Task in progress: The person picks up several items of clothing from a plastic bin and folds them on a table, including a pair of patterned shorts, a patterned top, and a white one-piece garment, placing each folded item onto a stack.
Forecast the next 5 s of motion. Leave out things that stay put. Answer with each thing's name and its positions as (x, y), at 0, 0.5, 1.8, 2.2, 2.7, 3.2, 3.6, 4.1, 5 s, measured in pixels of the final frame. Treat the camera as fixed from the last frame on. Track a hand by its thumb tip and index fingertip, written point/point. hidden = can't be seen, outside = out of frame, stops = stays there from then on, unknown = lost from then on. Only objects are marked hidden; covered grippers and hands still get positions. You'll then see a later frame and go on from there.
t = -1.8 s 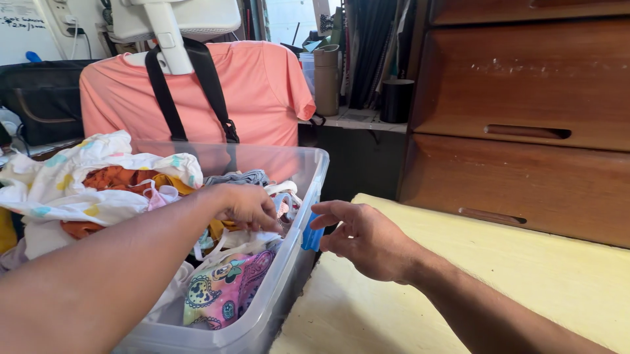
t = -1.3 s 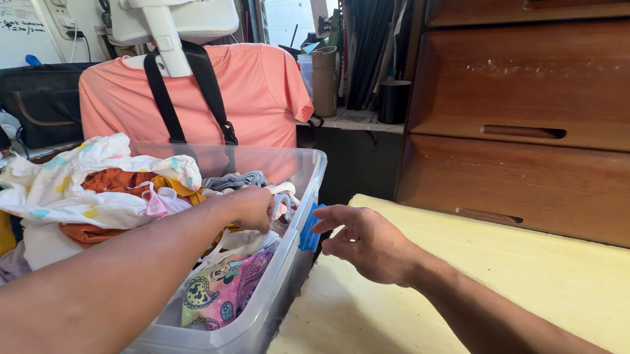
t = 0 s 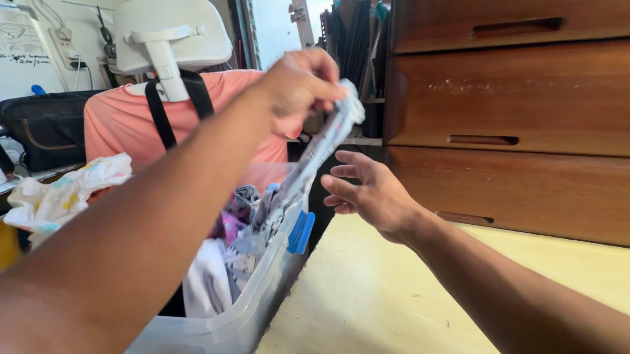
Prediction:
light blue cat-print long-sleeved top: (300, 177) (355, 158) (568, 211) (517, 213) (502, 268) (560, 304) (575, 272) (540, 164) (528, 251)
left hand: (341, 92)/(332, 81) (342, 189)/(341, 140) (491, 191)/(491, 183) (450, 171)/(457, 177) (504, 332)/(506, 274) (525, 265)/(529, 263) (516, 201)/(544, 184) (376, 111)/(378, 102) (355, 167)/(360, 173)
right hand: (330, 177)/(337, 154) (472, 82)/(460, 88) outside outside (557, 352)/(555, 323) (580, 279)/(588, 280) (586, 231)/(574, 232) outside outside

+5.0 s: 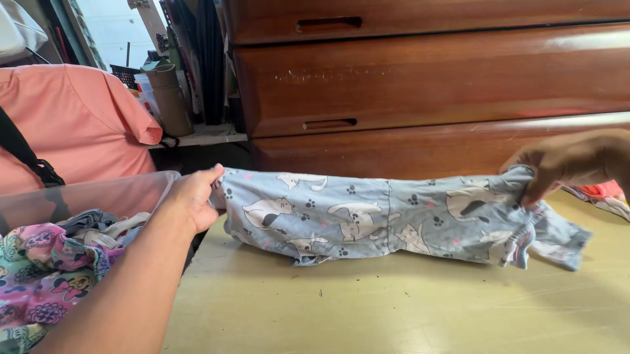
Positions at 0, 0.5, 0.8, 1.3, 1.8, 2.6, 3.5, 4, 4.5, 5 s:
light blue cat-print long-sleeved top: (379, 216) (364, 213) (356, 235) (354, 237) (376, 141) (372, 154) (343, 164) (357, 260) (366, 267) (365, 266)
left hand: (223, 168)/(231, 173) (204, 169)/(208, 171) (207, 188)/(214, 196) (239, 230)/(246, 219) (215, 63)/(216, 57) (223, 115)/(233, 100) (183, 86)/(183, 88) (214, 301)/(227, 294) (289, 267)/(290, 249) (303, 270)/(296, 238)
right hand: (523, 209)/(503, 199) (481, 191)/(474, 180) (469, 191)/(493, 200) (448, 200)/(454, 201) (545, 20)/outside (529, 60)/(530, 54) (479, 99)/(492, 95) (504, 266)/(501, 257) (453, 248)/(458, 239) (452, 233)/(454, 220)

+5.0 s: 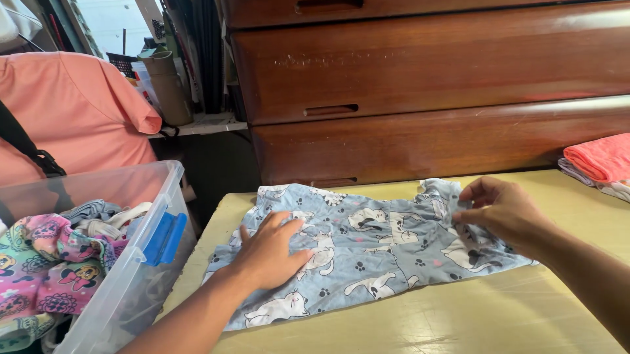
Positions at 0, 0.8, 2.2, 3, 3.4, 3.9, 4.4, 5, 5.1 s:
light blue cat-print long-sleeved top: (369, 251) (374, 251) (390, 257) (392, 252) (379, 254) (369, 252) stops
left hand: (307, 255)/(300, 223) (439, 232)/(428, 232) (406, 183)/(406, 170) (377, 153)/(381, 152) (367, 192)/(363, 188) (341, 258)/(341, 248) (323, 285)/(322, 279) (329, 265)/(318, 245) (326, 266)/(312, 250)
right hand: (457, 218)/(459, 205) (498, 223)/(506, 223) (484, 235)/(496, 211) (497, 224)/(493, 219) (487, 235)/(486, 211) (479, 249)/(481, 238) (482, 245)/(486, 235) (434, 256)/(433, 244) (435, 256)/(433, 247)

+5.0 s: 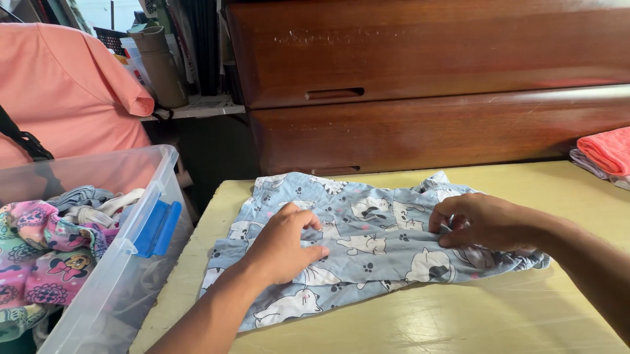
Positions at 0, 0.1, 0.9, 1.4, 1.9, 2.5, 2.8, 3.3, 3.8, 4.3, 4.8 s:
left hand: (326, 253)/(315, 233) (322, 254)/(308, 237) (309, 234)/(289, 224) (259, 224)/(258, 200) (316, 241)/(294, 239) (344, 308)/(335, 261) (320, 285)/(322, 276) (330, 235)/(323, 230) (319, 211)/(315, 212) (313, 233)/(305, 227) (304, 230)/(313, 213)
right hand: (435, 246)/(434, 233) (436, 246)/(434, 237) (434, 222)/(440, 222) (461, 248)/(447, 215) (512, 267)/(479, 229) (506, 258)/(503, 235) (522, 261)/(503, 239) (444, 249)/(439, 233) (447, 218)/(437, 218) (456, 242)/(429, 212) (468, 243)/(453, 210)

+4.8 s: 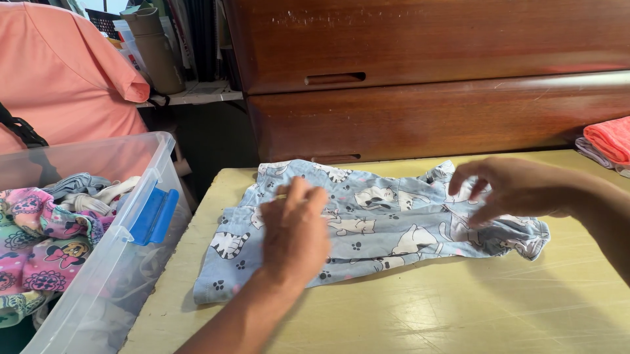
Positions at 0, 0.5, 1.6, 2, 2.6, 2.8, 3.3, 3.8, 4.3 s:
light blue cat-print long-sleeved top: (364, 222) (364, 222) (368, 240) (368, 238) (364, 246) (367, 246) (362, 241) (361, 241) (362, 252)
left hand: (305, 221)/(315, 204) (388, 255)/(384, 220) (288, 191)/(288, 179) (276, 181)/(275, 168) (276, 189)/(271, 180) (275, 210)/(274, 195) (267, 172)/(273, 160) (275, 188)/(275, 177) (231, 266)/(237, 252)
right hand: (471, 234)/(456, 201) (426, 248)/(394, 221) (474, 168)/(468, 173) (506, 117)/(496, 120) (454, 142)/(454, 151) (433, 160)/(453, 173) (488, 138)/(481, 136) (494, 123)/(488, 122) (511, 188)/(493, 181)

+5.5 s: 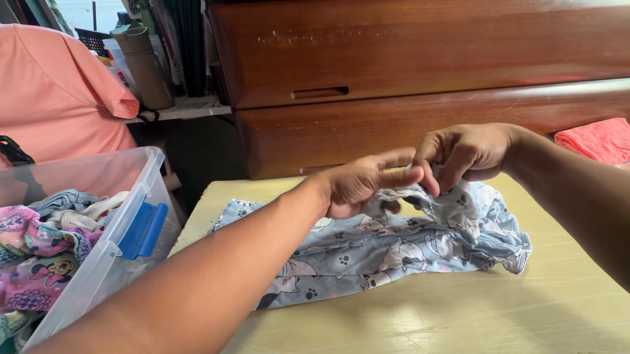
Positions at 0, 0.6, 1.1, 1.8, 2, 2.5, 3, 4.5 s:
light blue cat-print long-sleeved top: (364, 251) (365, 243) (361, 248) (364, 250) (364, 251) (361, 253) (373, 260) (445, 248)
left hand: (411, 174)/(426, 173) (353, 175)/(366, 179) (347, 190)/(354, 195) (339, 213)/(345, 217) (319, 211)/(316, 211) (324, 228)/(319, 210) (355, 269)/(343, 236) (392, 240)/(377, 269)
right hand: (447, 192)/(436, 194) (449, 201)/(446, 199) (417, 232)/(434, 196) (461, 235)/(455, 218) (460, 243)/(460, 232) (416, 216)/(432, 221) (414, 245)/(386, 222) outside/(471, 308)

